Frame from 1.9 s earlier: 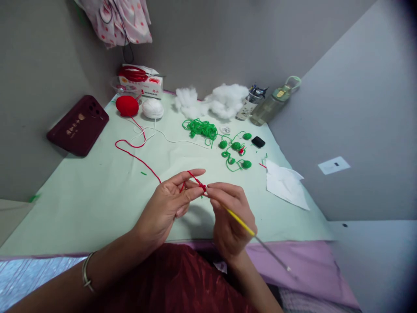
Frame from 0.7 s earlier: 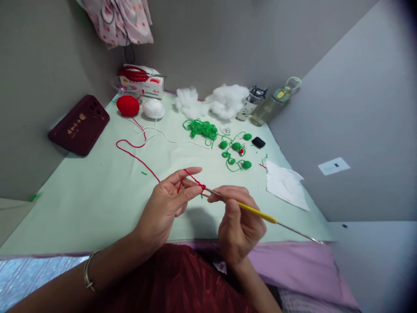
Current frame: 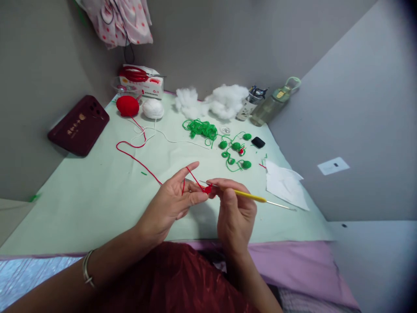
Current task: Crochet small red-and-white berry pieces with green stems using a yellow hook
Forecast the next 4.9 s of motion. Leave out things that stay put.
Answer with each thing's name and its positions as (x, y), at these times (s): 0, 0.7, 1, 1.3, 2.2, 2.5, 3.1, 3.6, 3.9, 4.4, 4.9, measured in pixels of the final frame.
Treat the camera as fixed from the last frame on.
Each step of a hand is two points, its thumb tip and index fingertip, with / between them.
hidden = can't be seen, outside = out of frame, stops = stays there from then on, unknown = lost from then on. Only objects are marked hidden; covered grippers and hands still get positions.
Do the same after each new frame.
yellow-handled crochet hook: (250, 197) (224, 224) (250, 189) (264, 214) (231, 238) (250, 200) (267, 194) (264, 197) stops
left hand: (213, 196)/(198, 163) (210, 197)/(189, 155) (209, 187)/(198, 162) (204, 187)/(193, 157) (206, 191)/(204, 169) (212, 192)/(206, 169) (204, 185)/(204, 172) (205, 187)/(206, 185) (204, 187)/(205, 186) stops
right hand: (225, 187)/(216, 185) (210, 197)/(203, 188) (227, 186)/(217, 185) (226, 200)/(216, 195) (209, 205)/(200, 197) (221, 190)/(212, 189) (242, 187)/(233, 188) (237, 190)/(229, 190) stops

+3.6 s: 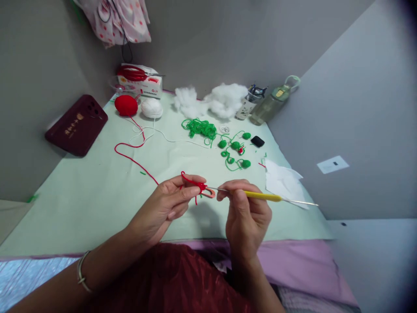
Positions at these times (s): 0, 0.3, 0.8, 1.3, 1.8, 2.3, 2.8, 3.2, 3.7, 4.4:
yellow-handled crochet hook: (263, 197) (263, 196) (261, 196) (263, 197) (262, 198) (262, 205) (259, 205) (250, 198) (254, 185) (260, 187)
small red crochet piece with yarn: (201, 187) (201, 187) (202, 187) (202, 188) (202, 188) (201, 188) (202, 189) (206, 193) (225, 196) (223, 196)
left hand: (203, 187)/(205, 184) (202, 187)/(204, 186) (203, 187)/(204, 188) (204, 187)/(204, 189) (204, 187)/(203, 189) (205, 186)/(203, 187) (206, 188)/(205, 189) (211, 194)/(209, 188) (146, 151)/(145, 153) (92, 88)/(148, 111)
right hand: (236, 189)/(227, 189) (236, 189)/(227, 190) (234, 189)/(225, 189) (235, 188)/(226, 190) (234, 188)/(225, 190) (231, 192)/(221, 191) (230, 193)/(220, 192) (224, 189)/(216, 188) (245, 184)/(236, 189) (247, 186)/(238, 191)

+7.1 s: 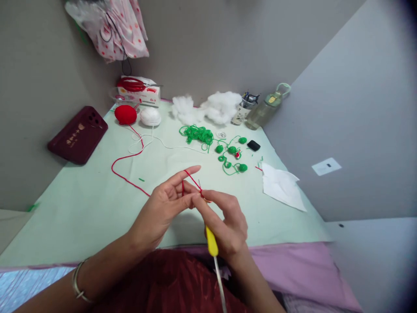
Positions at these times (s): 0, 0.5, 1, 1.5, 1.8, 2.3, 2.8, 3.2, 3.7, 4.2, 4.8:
yellow-handled crochet hook: (212, 241) (243, 206) (242, 200) (253, 205) (244, 197) (254, 200) (248, 191) (209, 234) (248, 200) (213, 236) (240, 205)
small red crochet piece with yarn: (201, 195) (203, 193) (205, 198) (201, 190) (206, 197) (197, 188) (205, 191) stops
left hand: (203, 192)/(202, 168) (205, 194)/(204, 174) (206, 199)/(207, 179) (202, 187)/(205, 176) (204, 194)/(207, 179) (201, 187)/(203, 177) (203, 185)/(205, 174) (204, 191)/(202, 172) (209, 198)/(209, 181) stops
right hand: (203, 207)/(191, 200) (215, 195)/(204, 195) (217, 194)/(209, 194) (223, 194)/(215, 191) (221, 191)/(214, 191) (226, 190)/(217, 189) (225, 188)/(215, 188) (203, 205)/(191, 197) (220, 192)/(211, 190) (205, 202)/(195, 195) (211, 196)/(204, 190)

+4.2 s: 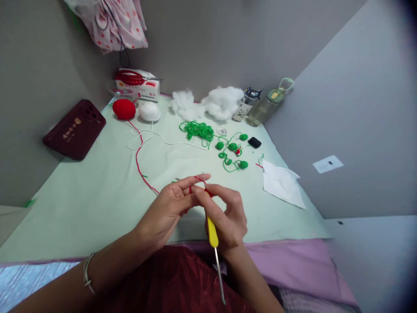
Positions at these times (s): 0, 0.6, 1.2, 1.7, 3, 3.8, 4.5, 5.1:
yellow-handled crochet hook: (213, 233) (242, 202) (239, 197) (237, 192) (239, 194) (236, 206) (227, 216) (250, 206)
left hand: (209, 189)/(209, 175) (207, 185)/(209, 175) (212, 193)/(211, 176) (199, 184)/(203, 174) (205, 187)/(205, 172) (210, 190)/(204, 170) (205, 189)/(200, 166) (198, 184)/(198, 165)
right hand: (205, 199)/(195, 191) (212, 192)/(205, 187) (212, 188)/(207, 187) (212, 187)/(213, 187) (212, 184)/(216, 183) (209, 185)/(212, 186) (206, 192)/(198, 185) (217, 197)/(207, 192)

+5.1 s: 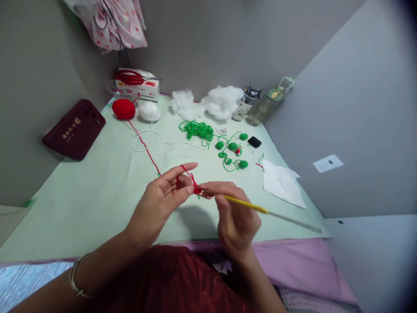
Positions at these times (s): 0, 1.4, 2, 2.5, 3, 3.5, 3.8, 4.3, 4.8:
yellow-handled crochet hook: (249, 205) (251, 191) (242, 194) (243, 197) (245, 194) (246, 187) (247, 188) (244, 187) (254, 197)
left hand: (197, 183)/(197, 165) (199, 182)/(201, 171) (205, 188)/(206, 175) (203, 185)/(204, 170) (200, 184)/(202, 169) (200, 188)/(203, 178) (201, 187)/(205, 179) (202, 188)/(206, 182) (198, 185)/(202, 173)
right hand: (216, 197)/(206, 192) (228, 187)/(219, 187) (216, 185)/(210, 184) (217, 189)/(209, 186) (222, 188)/(215, 186) (233, 183)/(222, 185) (231, 184)/(220, 187) (232, 183)/(220, 186) (229, 189)/(219, 186)

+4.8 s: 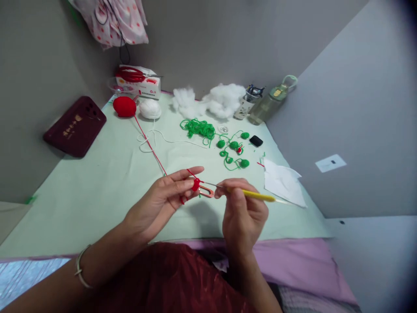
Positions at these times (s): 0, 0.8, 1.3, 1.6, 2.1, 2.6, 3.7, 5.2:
yellow-handled crochet hook: (257, 196) (244, 183) (226, 232) (257, 198) (233, 217) (242, 195) (231, 228) (253, 203)
small red crochet piece with yarn: (195, 184) (206, 191) (202, 186) (199, 185) (202, 186) (208, 185) (205, 186) (197, 183)
left hand: (200, 183)/(204, 172) (205, 188)/(208, 171) (204, 185)/(203, 167) (201, 181)/(204, 169) (207, 185)/(205, 168) (202, 179)/(199, 160) (208, 184)/(207, 163) (199, 177)/(201, 161)
right hand: (231, 187)/(221, 185) (229, 180)/(217, 183) (205, 202)/(197, 192) (227, 189)/(216, 188) (208, 194)/(200, 186) (217, 185)/(210, 184) (205, 199)/(205, 190) (228, 190)/(221, 187)

